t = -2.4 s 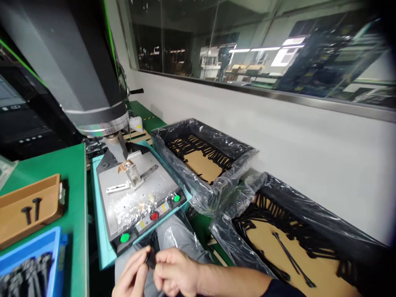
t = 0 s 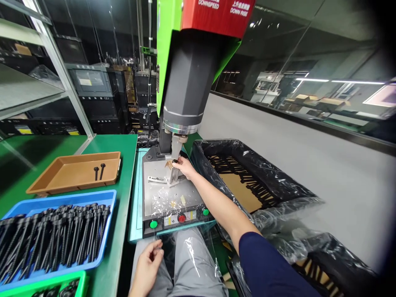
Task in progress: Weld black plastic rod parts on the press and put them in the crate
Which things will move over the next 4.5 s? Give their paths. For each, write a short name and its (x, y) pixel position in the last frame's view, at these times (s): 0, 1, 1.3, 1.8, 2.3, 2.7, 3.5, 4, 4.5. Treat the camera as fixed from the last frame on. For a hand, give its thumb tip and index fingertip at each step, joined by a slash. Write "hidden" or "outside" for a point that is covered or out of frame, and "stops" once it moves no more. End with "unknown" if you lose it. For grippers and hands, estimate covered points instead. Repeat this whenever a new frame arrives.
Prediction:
clear plastic film sheet: (176, 221) (177, 218) (177, 216) (179, 208) (180, 188) (174, 176) (173, 171) (171, 173) (173, 185)
left hand: (163, 250)/(162, 241) (159, 247)/(157, 241) (161, 231)/(158, 225) (162, 201)/(159, 198) (168, 175)/(165, 167) (162, 157)/(155, 161) (160, 148)/(153, 154) (159, 156)/(155, 161) (152, 147)/(152, 147)
right hand: (173, 164)/(173, 160) (188, 165)/(187, 162) (197, 180)/(198, 180) (191, 176)/(192, 178) (193, 161)/(194, 163) (184, 153)/(186, 153) (183, 149)/(186, 152) (180, 157)/(183, 159) (185, 155)/(188, 158)

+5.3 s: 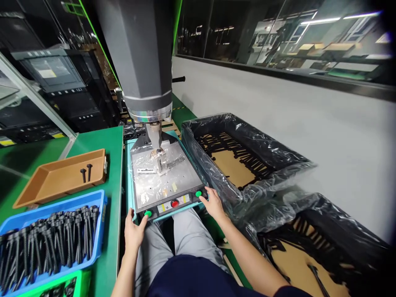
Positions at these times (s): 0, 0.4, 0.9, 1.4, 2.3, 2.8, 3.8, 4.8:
clear plastic film sheet: (160, 177) (160, 177) (160, 177) (160, 177) (160, 177) (160, 184) (172, 207) (172, 215)
left hand: (145, 215)/(131, 207) (145, 209)/(135, 202) (146, 209)/(135, 202) (147, 212)/(135, 201) (146, 213)/(137, 202) (140, 214)/(138, 209) (157, 232)/(154, 231) (155, 245)/(151, 240)
right hand: (202, 196)/(204, 187) (200, 193)/(204, 184) (200, 192)/(204, 184) (199, 192)/(205, 184) (200, 196)/(205, 186) (194, 207)/(196, 207) (209, 233)/(210, 233) (212, 248)/(212, 248)

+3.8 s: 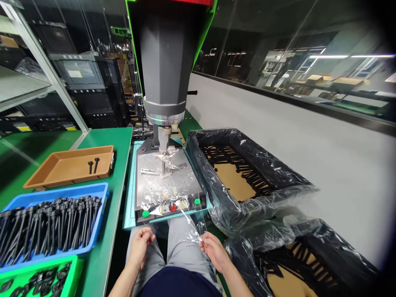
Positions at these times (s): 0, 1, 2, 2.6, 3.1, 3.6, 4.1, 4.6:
black plastic rod with round head: (164, 158) (164, 158) (164, 158) (167, 155) (166, 156) (162, 190) (151, 209) (165, 214)
clear plastic film sheet: (171, 208) (170, 215) (169, 222) stops
left hand: (152, 231)/(150, 230) (149, 244)/(145, 240) (136, 242)/(132, 238) (153, 209)/(152, 198) (150, 207)/(150, 199) (153, 207)/(155, 198) (146, 223)/(150, 218) (77, 225)/(78, 223)
right hand: (204, 241)/(205, 241) (205, 257)/(206, 257) (207, 228)/(206, 224) (166, 157)/(165, 152) (166, 156)/(166, 152) (159, 196)/(158, 187) (154, 204)/(155, 193) (165, 208)/(164, 205)

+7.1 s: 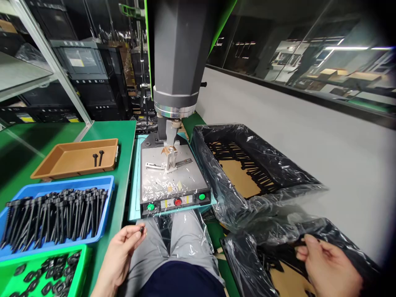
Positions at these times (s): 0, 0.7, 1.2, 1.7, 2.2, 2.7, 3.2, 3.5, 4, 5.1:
clear plastic film sheet: (173, 214) (173, 214) (173, 214) (173, 214) (173, 214) (173, 214) (173, 214) (173, 214) (173, 214) (171, 202)
black plastic rod with round head: (141, 230) (167, 215) (171, 218) (169, 214) (171, 212) (179, 151) (173, 149) stops
left hand: (141, 231)/(140, 227) (150, 217)/(146, 212) (156, 213)/(154, 208) (170, 210)/(162, 199) (172, 219)/(166, 203) (154, 228)/(151, 215) (153, 231)/(154, 222) (153, 231)/(154, 223) (154, 231)/(155, 226) (146, 182)/(141, 180)

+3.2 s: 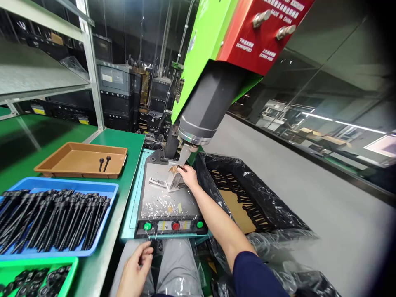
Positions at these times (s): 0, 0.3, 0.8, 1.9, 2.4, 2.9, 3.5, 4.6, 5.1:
clear plastic film sheet: (168, 226) (168, 226) (168, 226) (168, 223) (171, 210) (165, 180) (161, 181) (167, 184) (172, 192)
left hand: (151, 253)/(151, 243) (151, 253)/(150, 244) (151, 254)/(151, 248) (148, 196)/(143, 193) (145, 187)/(141, 188) (142, 162)/(138, 160) (142, 156)/(138, 154) (184, 179)/(185, 169) (184, 178)/(185, 168)
right hand: (179, 168)/(179, 169) (179, 169)/(179, 170) (181, 172)/(178, 168) (189, 193)/(188, 195) (191, 183)/(191, 184) (187, 160)/(188, 161) (184, 158)/(183, 159) (192, 160)/(190, 161) (202, 190)/(199, 188)

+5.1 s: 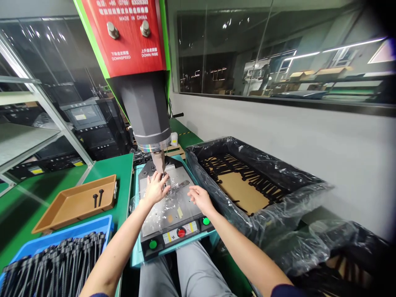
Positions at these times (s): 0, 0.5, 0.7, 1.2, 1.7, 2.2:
left hand: (169, 186)/(168, 175) (169, 183)/(168, 174) (170, 184)/(169, 174) (170, 184)/(170, 173) (166, 195)/(164, 182) (140, 245)/(133, 237)
right hand: (190, 190)/(189, 189) (190, 201)/(189, 198) (191, 205)/(189, 202) (198, 212)/(197, 209) (200, 218)/(199, 215) (208, 217)/(208, 216)

